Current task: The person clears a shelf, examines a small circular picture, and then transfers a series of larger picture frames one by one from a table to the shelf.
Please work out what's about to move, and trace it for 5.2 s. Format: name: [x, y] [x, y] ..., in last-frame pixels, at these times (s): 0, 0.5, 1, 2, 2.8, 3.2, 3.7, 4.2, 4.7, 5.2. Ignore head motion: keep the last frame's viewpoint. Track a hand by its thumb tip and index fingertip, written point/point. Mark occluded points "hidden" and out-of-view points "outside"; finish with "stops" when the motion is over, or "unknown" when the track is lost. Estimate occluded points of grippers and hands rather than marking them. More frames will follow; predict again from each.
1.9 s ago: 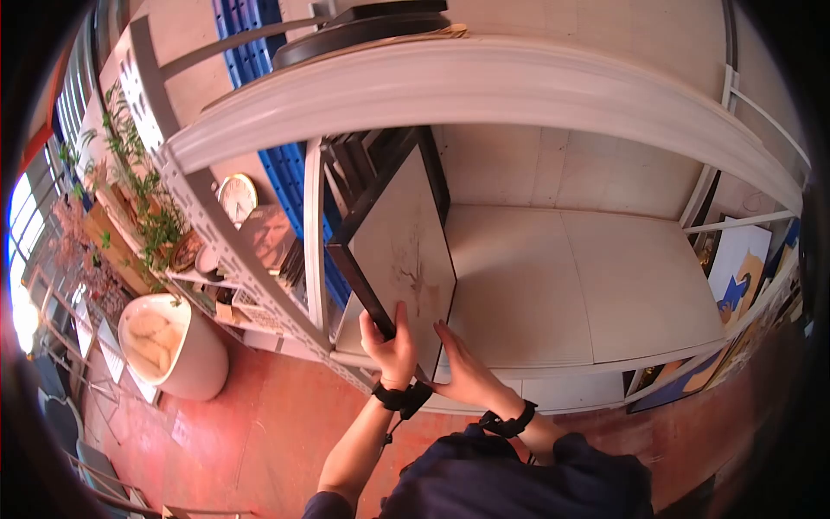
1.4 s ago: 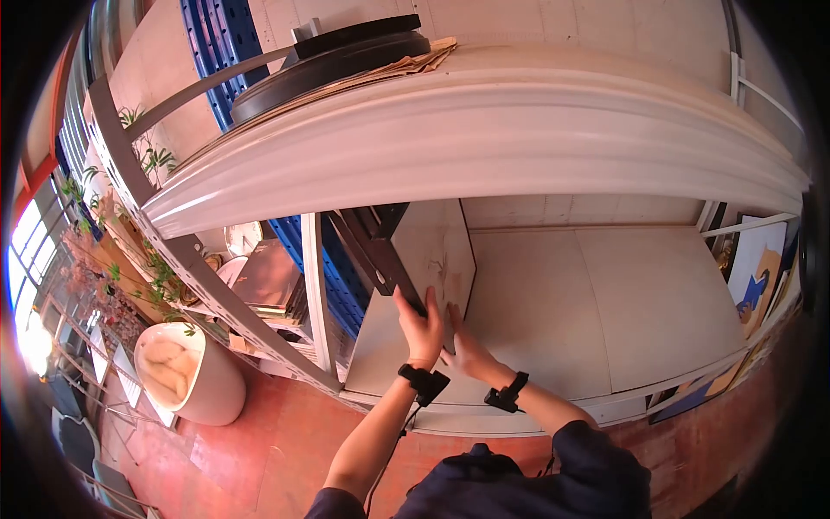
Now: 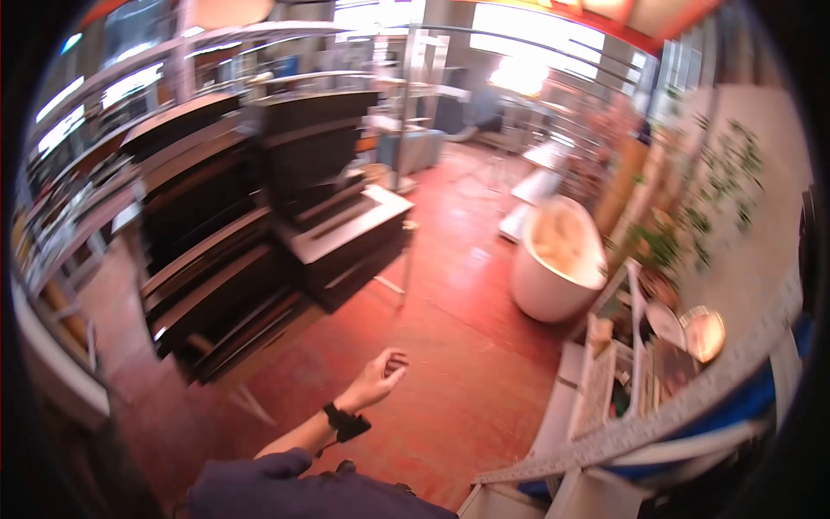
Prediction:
black-framed letter R print: [182, 119] [182, 119] [188, 119] [192, 105] [460, 332] [537, 487] outside outside outside outside

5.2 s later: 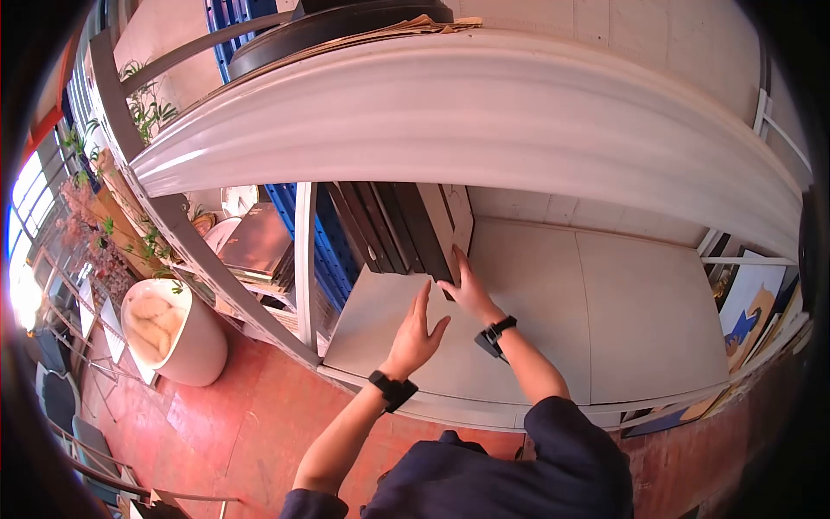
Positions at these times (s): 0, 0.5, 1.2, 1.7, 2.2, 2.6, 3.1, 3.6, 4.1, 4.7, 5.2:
black-framed letter R print: [444, 236] [435, 218] hidden hidden hidden hidden hidden hidden hidden hidden hidden
left hand: [448, 322]/[426, 284] [337, 433]/[320, 422] outside outside outside outside outside unknown
right hand: [441, 283]/[458, 247] [437, 266]/[456, 235] [239, 466]/[237, 463] unknown

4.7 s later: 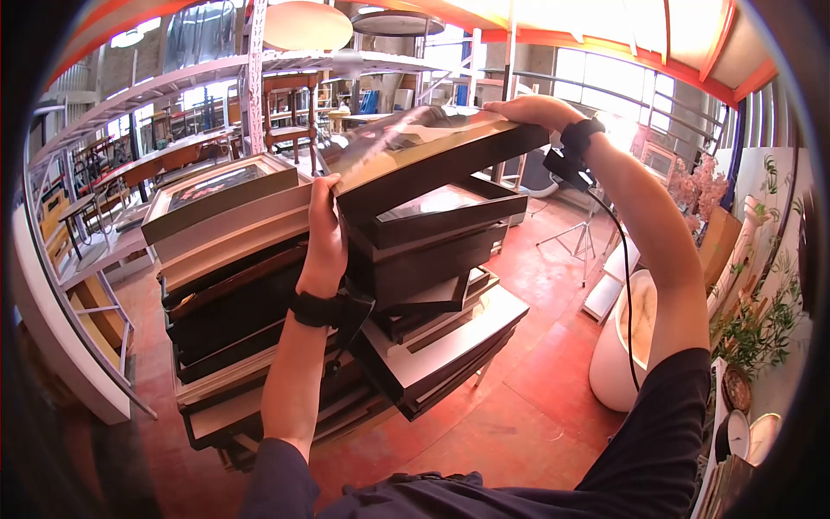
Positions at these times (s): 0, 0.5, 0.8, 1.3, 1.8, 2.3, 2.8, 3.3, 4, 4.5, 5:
framed wedding photo: [428, 149] [484, 169] [574, 314] outside hidden hidden hidden hidden hidden hidden hidden
left hand: [358, 198]/[344, 179] [417, 239]/[379, 185] [456, 416]/[463, 376] outside unknown
right hand: [485, 105]/[503, 125] [640, 164]/[640, 208] [711, 413]/[690, 418] unknown

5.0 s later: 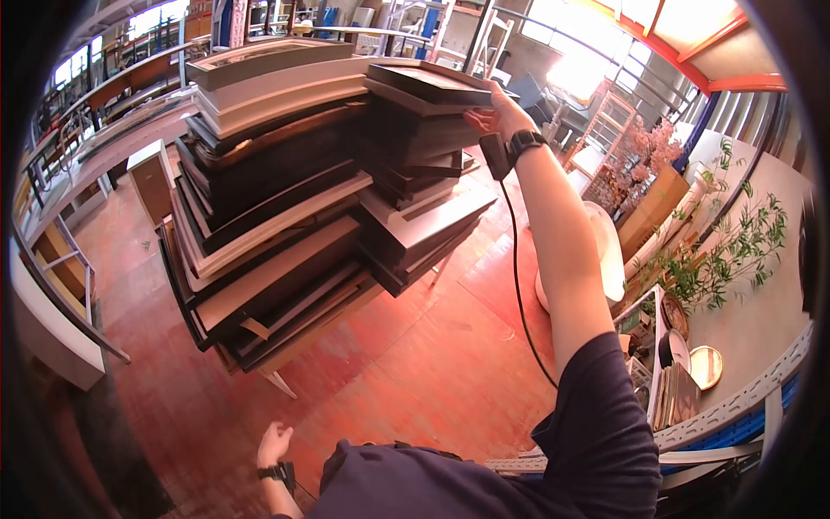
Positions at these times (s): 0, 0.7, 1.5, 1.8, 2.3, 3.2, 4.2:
black-framed sepia picture: [428, 86] [424, 68] [592, 219] [615, 391] outside outside outside
left hand: [291, 429]/[281, 425] [281, 447]/[275, 444] [454, 301]/[475, 272] [548, 394]/[559, 372] outside/[604, 517] outside [566, 483]/[578, 467]
right hand: [484, 82]/[478, 105] [470, 59]/[474, 63] [646, 308]/[641, 302] [619, 484]/[630, 466] outside outside outside

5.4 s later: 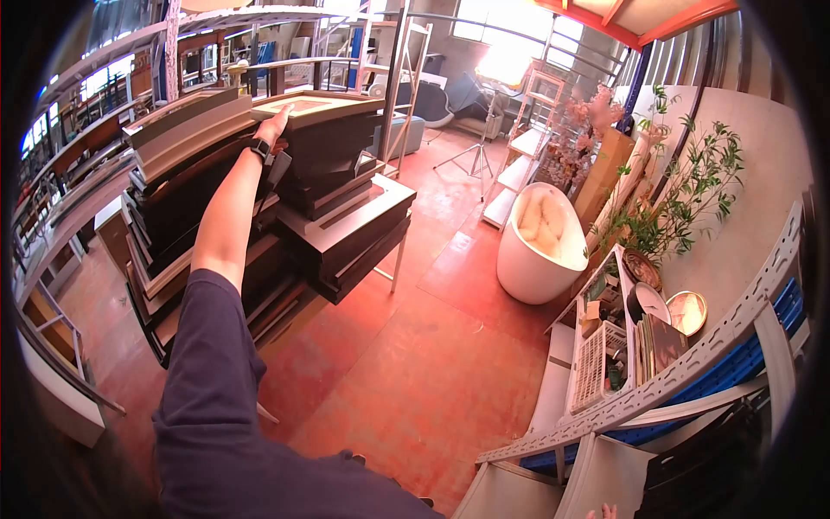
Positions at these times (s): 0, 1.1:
wood-framed picture with red square: [315, 108] [333, 74]
left hand: [293, 103]/[280, 123] [305, 86]/[299, 89]
right hand: [593, 510]/[605, 505] [555, 502]/[564, 499]

